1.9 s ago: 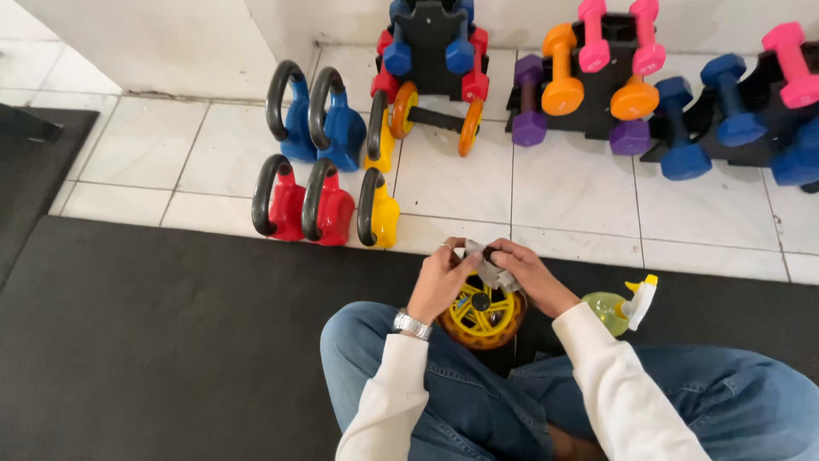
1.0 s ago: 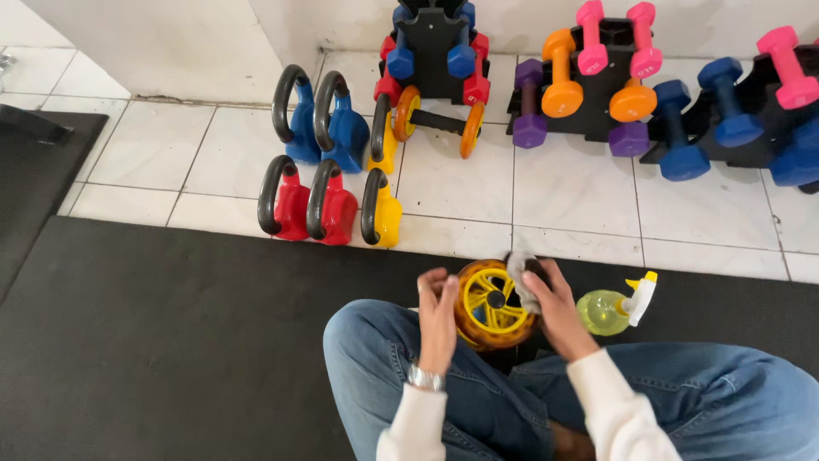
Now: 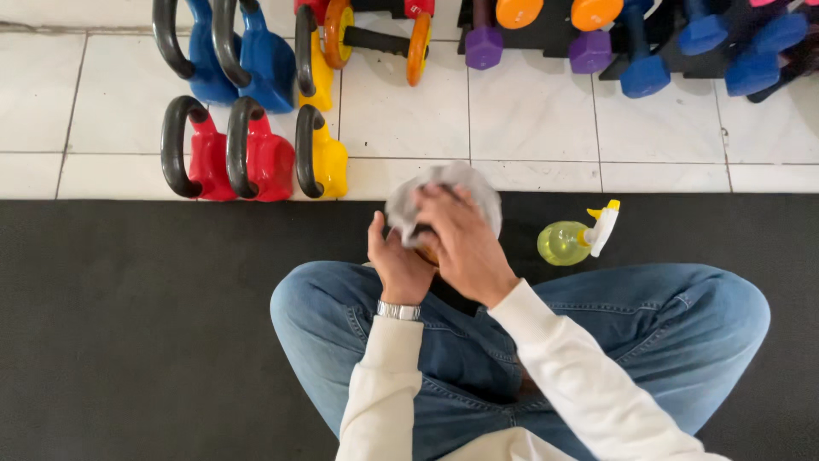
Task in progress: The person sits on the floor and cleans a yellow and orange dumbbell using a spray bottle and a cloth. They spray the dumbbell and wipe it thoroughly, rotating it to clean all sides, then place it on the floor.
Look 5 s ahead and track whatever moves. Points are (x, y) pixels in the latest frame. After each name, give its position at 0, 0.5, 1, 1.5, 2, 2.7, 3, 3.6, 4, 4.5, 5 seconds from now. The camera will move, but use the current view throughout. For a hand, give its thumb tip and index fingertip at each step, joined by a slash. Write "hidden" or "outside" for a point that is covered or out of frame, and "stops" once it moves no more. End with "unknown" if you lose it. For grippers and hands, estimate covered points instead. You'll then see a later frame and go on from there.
orange and yellow wheel dumbbell with blue handle: (433, 248) (457, 236) (461, 235) (452, 233) (459, 236) (484, 233) (454, 257) (449, 190) (443, 196) (433, 225) (419, 231)
gray and black cloth: (442, 202) (474, 202) (515, 204) (487, 224) (486, 223) (410, 244) (425, 207) (444, 228) (404, 271) (445, 282) (431, 300)
left hand: (380, 223)/(411, 214) (393, 222)/(434, 202) (400, 219)/(437, 203) (420, 232)/(434, 203) (427, 229)/(438, 198) (411, 222)/(426, 209) (415, 221)/(426, 215) (383, 265)/(379, 232) (381, 265)/(371, 233) (365, 282)/(394, 240) (359, 286)/(398, 241)
right hand: (414, 241)/(417, 227) (479, 205)/(476, 192) (514, 204)/(506, 189) (494, 248)/(490, 233) (490, 253)/(489, 237) (394, 260)/(385, 239) (423, 189)/(427, 208) (426, 255)/(442, 227) (431, 308)/(400, 268) (473, 302)/(445, 283) (475, 343)/(436, 297)

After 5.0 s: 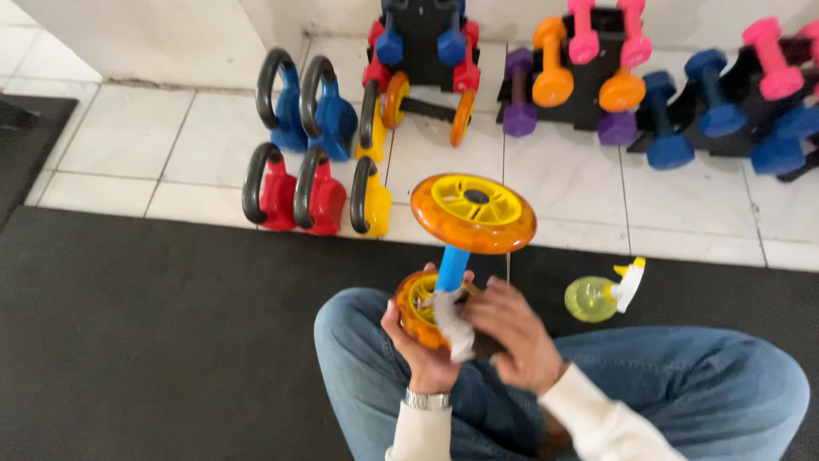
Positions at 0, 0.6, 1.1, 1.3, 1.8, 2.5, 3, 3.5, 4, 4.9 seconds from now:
orange and yellow wheel dumbbell with blue handle: (453, 266) (492, 275) (503, 219) (490, 220) (479, 240) (471, 262) (442, 253) (481, 263) (478, 271) (465, 271)
gray and black cloth: (461, 325) (480, 260) (481, 211) (474, 214) (454, 304) (466, 314) (525, 277) (479, 241) (472, 248) hidden
left hand: (394, 310)/(432, 274) (391, 275)/(477, 266) (398, 285)/(407, 237) (467, 318)/(403, 260) (397, 272)/(428, 265) (408, 311)/(427, 280) (397, 313)/(413, 281) (466, 332)/(402, 295) (470, 341)/(411, 304) (488, 285)/(465, 258)
right hand: (499, 368)/(465, 325) (537, 272)/(537, 258) (528, 218)/(524, 207) (499, 220)/(513, 201) (470, 324)/(451, 296) (482, 346)/(453, 322) (541, 291)/(540, 288) (523, 256)/(528, 254) (513, 244)/(516, 243) (461, 288)/(459, 251)

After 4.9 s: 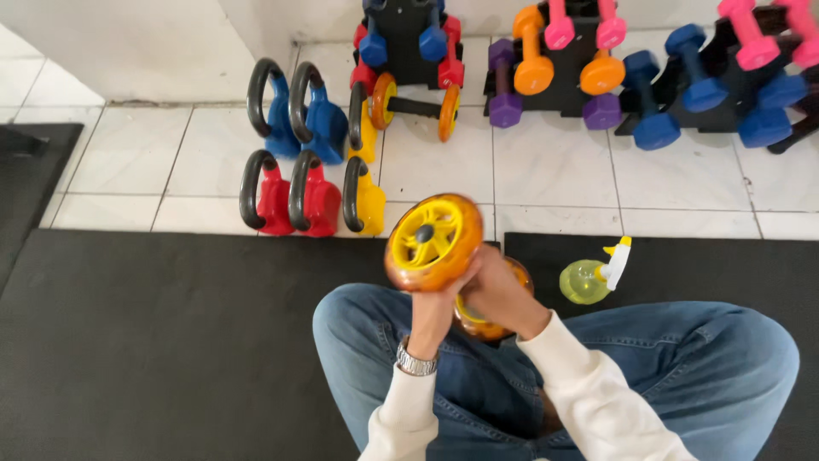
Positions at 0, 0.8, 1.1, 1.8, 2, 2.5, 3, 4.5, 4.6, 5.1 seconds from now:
orange and yellow wheel dumbbell with blue handle: (450, 262) (418, 268) (433, 270) (458, 255) (468, 261) (486, 263) (477, 266) (467, 270) (465, 254) (477, 212)
gray and black cloth: hidden (476, 273) (542, 258) (530, 262) (546, 207) (487, 209) (486, 214) (515, 285) (493, 319) (458, 252)
left hand: (475, 275)/(452, 251) (450, 275)/(440, 257) (436, 284)/(429, 268) (493, 264)/(489, 251) (493, 263)/(489, 253) (493, 269)/(477, 238) (452, 242)/(464, 240) (441, 244)/(445, 242) (433, 236)/(438, 233) (464, 201)/(451, 193)
right hand: (445, 279)/(442, 244) (497, 308)/(469, 292) (557, 254)/(557, 240) (550, 282)/(526, 280) (554, 198)/(547, 196) (487, 219)/(492, 210) (482, 247)/(474, 222) (515, 262)/(518, 271) (510, 302)/(510, 303) (470, 208)/(478, 206)

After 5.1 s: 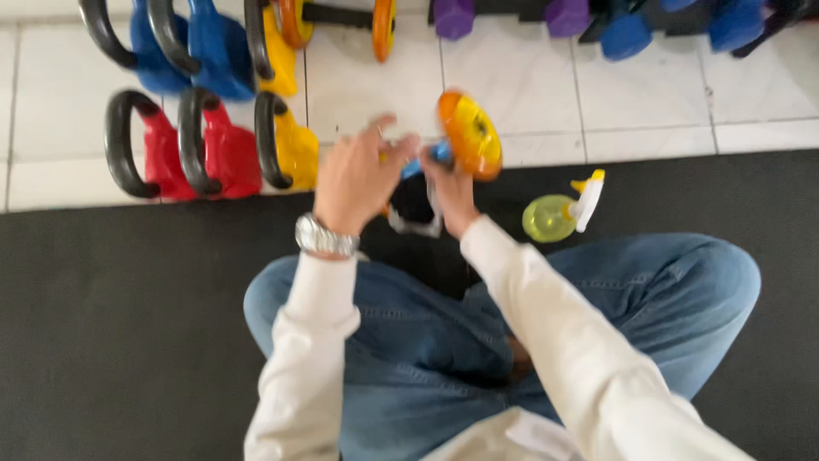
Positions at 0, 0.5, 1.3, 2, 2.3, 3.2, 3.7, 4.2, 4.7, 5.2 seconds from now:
orange and yellow wheel dumbbell with blue handle: (433, 154) (416, 118) (377, 116) (377, 116) (382, 124) (381, 115) stops
orange and yellow wheel dumbbell with black handle: (339, 17) (339, 17) hidden hidden hidden (439, 205) (426, 207) (429, 201) (432, 217) (436, 215)
gray and black cloth: (415, 205) (388, 140) (356, 49) hidden hidden (476, 260) (480, 251) stops
yellow spray bottle with white nozzle: (558, 215) (558, 215) (558, 215) (558, 215) (558, 215) (558, 215) (558, 215) (545, 215) (573, 281) (592, 290)
left hand: (417, 148)/(400, 136) (391, 181)/(387, 177) (427, 183)/(407, 182) (422, 170)/(410, 163) (393, 155)/(390, 127) (427, 206)/(412, 184) (411, 182)/(405, 162) (420, 177)/(426, 154) (404, 168)/(426, 164) (405, 160)/(426, 162)
right hand: (424, 150)/(432, 145) (405, 99)/(407, 117) (358, 27)/(358, 29) unknown

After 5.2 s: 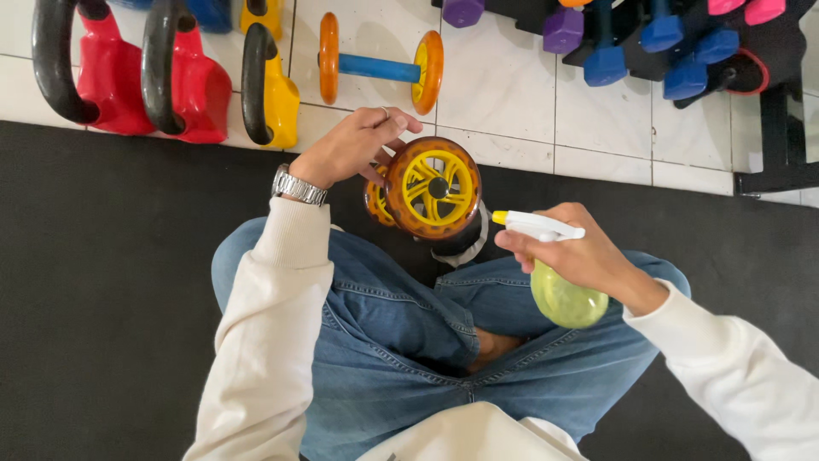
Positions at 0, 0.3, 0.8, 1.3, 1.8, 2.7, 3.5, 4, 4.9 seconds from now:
orange and yellow wheel dumbbell with black handle: (427, 190) (423, 193) (408, 170) (403, 155) (414, 178) (426, 184) (422, 167) (438, 170) (393, 179)
gray and black cloth: (463, 239) (463, 239) (463, 239) (463, 239) (463, 239) (495, 194) (449, 198) (411, 168) (457, 207)
yellow spray bottle with white nozzle: (563, 279) (559, 257) (526, 246) (503, 238) (562, 211) (569, 226) stops
left hand: (404, 127)/(421, 135) (402, 128)/(413, 136) (414, 145)/(414, 125) (393, 118)/(393, 105) (405, 151)/(410, 133) (369, 159)/(396, 159) (360, 179)/(383, 164) (344, 185)/(352, 177) (345, 190)/(346, 169)
right hand: (498, 254)/(518, 274) (489, 236)/(514, 254) (475, 252)/(484, 237) (455, 221)/(466, 226) (568, 224)/(566, 202) (492, 205)/(492, 199) (448, 232)/(439, 232) (399, 212)/(389, 208) (438, 230)/(445, 231)

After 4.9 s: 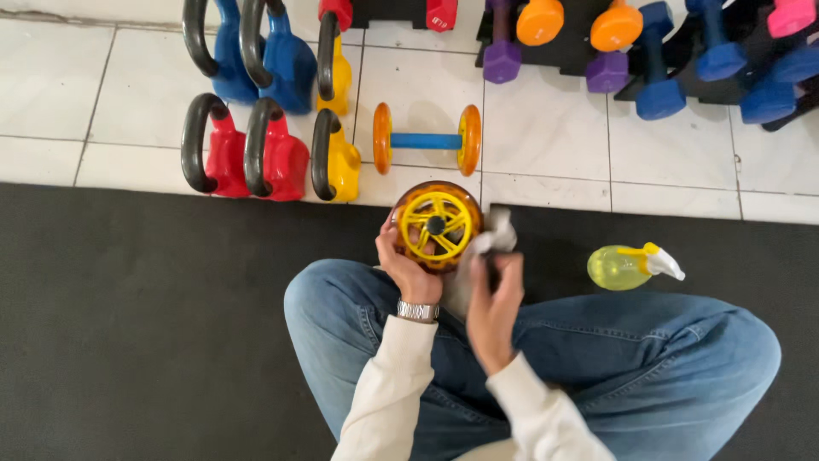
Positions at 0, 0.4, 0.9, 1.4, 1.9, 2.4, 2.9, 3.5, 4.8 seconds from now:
orange and yellow wheel dumbbell with black handle: (436, 228) (467, 240) (456, 239) (461, 257) (471, 261) (466, 253) (451, 252) (461, 244) (446, 210)
gray and black cloth: (484, 254) (524, 270) (504, 202) (479, 197) (546, 227) (546, 239) (545, 267) (531, 249) (512, 247)
left hand: (394, 239)/(396, 221) (442, 265)/(428, 258) (453, 212)/(450, 200) (440, 209)/(461, 208) (437, 207)/(464, 224) (458, 209)/(453, 237) (465, 224)/(465, 224) (417, 228)/(439, 235) (449, 203)/(463, 253)
right hand: (477, 274)/(486, 274) (497, 263)/(526, 243) (494, 208)/(501, 208) (484, 227)/(486, 218) (545, 242)/(548, 224) (555, 259)/(549, 250) (552, 290)/(556, 280) (482, 277)/(487, 240) (495, 256)/(499, 242)

